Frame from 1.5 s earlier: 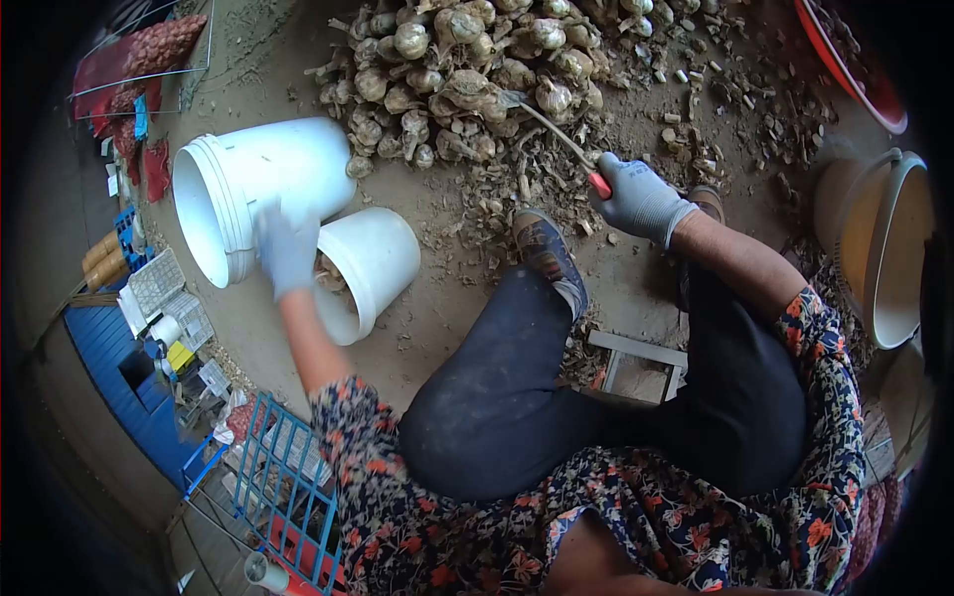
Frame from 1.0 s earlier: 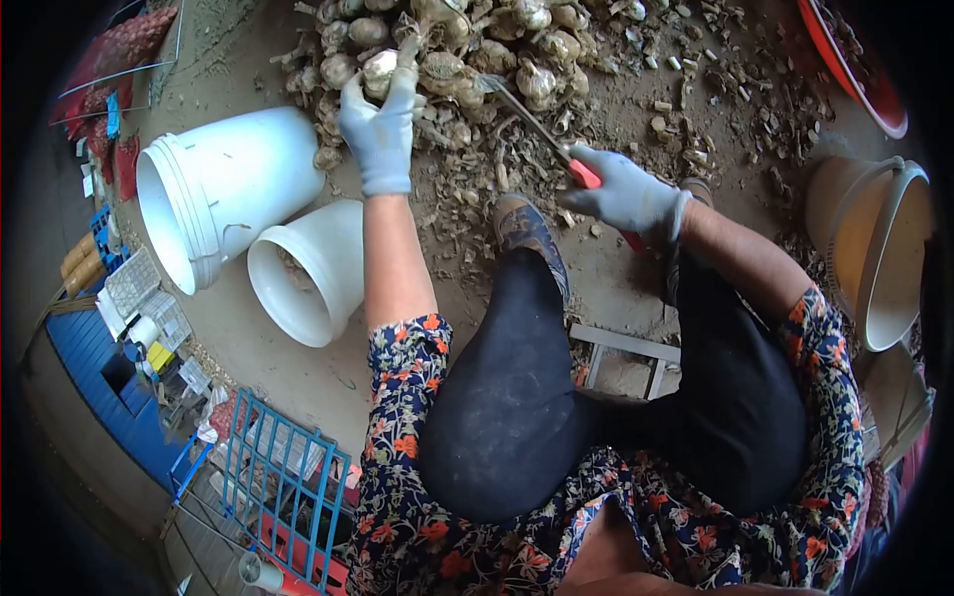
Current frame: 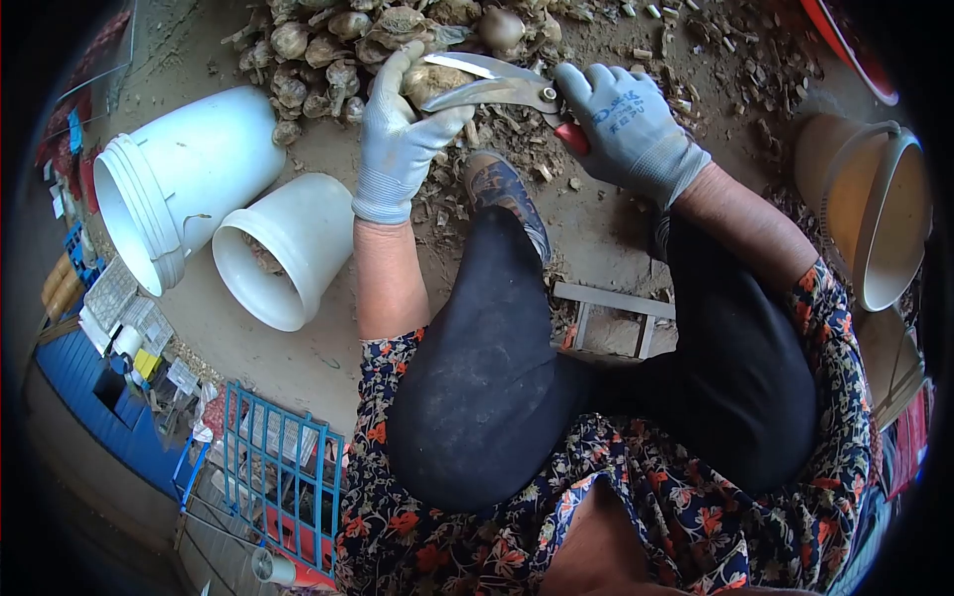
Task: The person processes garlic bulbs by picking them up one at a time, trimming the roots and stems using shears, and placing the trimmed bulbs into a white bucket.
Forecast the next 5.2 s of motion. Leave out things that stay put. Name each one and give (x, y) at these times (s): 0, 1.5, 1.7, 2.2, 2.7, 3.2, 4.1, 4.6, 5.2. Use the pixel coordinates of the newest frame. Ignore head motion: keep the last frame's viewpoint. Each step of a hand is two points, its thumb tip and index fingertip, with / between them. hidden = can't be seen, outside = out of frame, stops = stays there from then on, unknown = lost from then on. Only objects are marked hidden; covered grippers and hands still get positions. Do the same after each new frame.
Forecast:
red-handled shears: (547, 97) (576, 121) (578, 112) (542, 109) (567, 107) (572, 116) (577, 120) (598, 103) (582, 54)
garlic bulb: (400, 25) (400, 25) (405, 21) (441, 62) (463, 80) (477, 93) (256, 268) hidden hidden
left hand: (469, 108)/(416, 45) (366, 87)/(316, 65) (435, 29)/(368, 17) (475, 77)/(415, 51) (483, 122)/(448, 48) (504, 121)/(482, 69) (239, 250)/(226, 255) outside (467, 11)/outside
right hand: (561, 122)/(573, 84) (584, 154)/(602, 136) (588, 147)/(605, 130) (552, 136)/(558, 118) (578, 140)/(591, 104) (593, 140)/(598, 98) (587, 154)/(601, 136) (605, 138)/(615, 127) (596, 93)/(609, 56)

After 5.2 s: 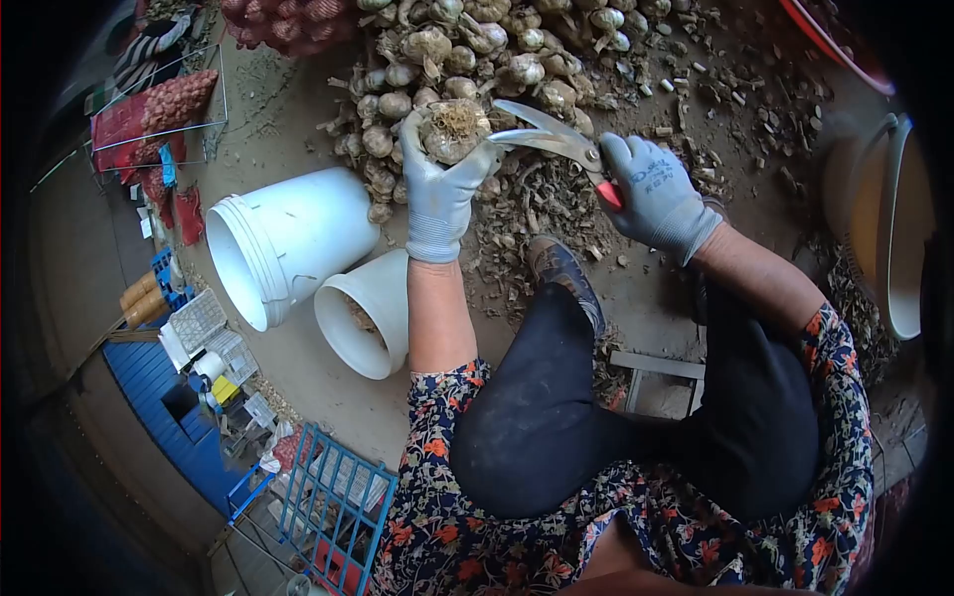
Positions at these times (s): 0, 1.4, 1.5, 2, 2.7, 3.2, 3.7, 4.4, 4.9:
red-handled shears: (590, 156) (577, 179) (576, 185) (613, 189) (618, 193) (574, 206) (586, 224) (578, 234) (574, 215)
garlic bulb: (453, 131) (499, 157) (499, 160) (511, 177) (494, 178) (504, 187) (513, 198) (397, 264) hidden
left hand: (491, 146)/(440, 106) (531, 163)/(469, 131) (530, 173)/(475, 143) (548, 183)/(513, 162) (513, 193)/(489, 154) (524, 200)/(500, 166) (527, 218)/(520, 181) (432, 264)/(400, 248) (440, 171)/(417, 171)
right hand: (605, 188)/(611, 153) (590, 209)/(599, 186) (592, 215)/(600, 192) (624, 207)/(634, 198) (617, 228)/(628, 220) (567, 248)/(582, 247) (586, 262)/(601, 263) (575, 272)/(581, 274) (572, 255)/(582, 254)

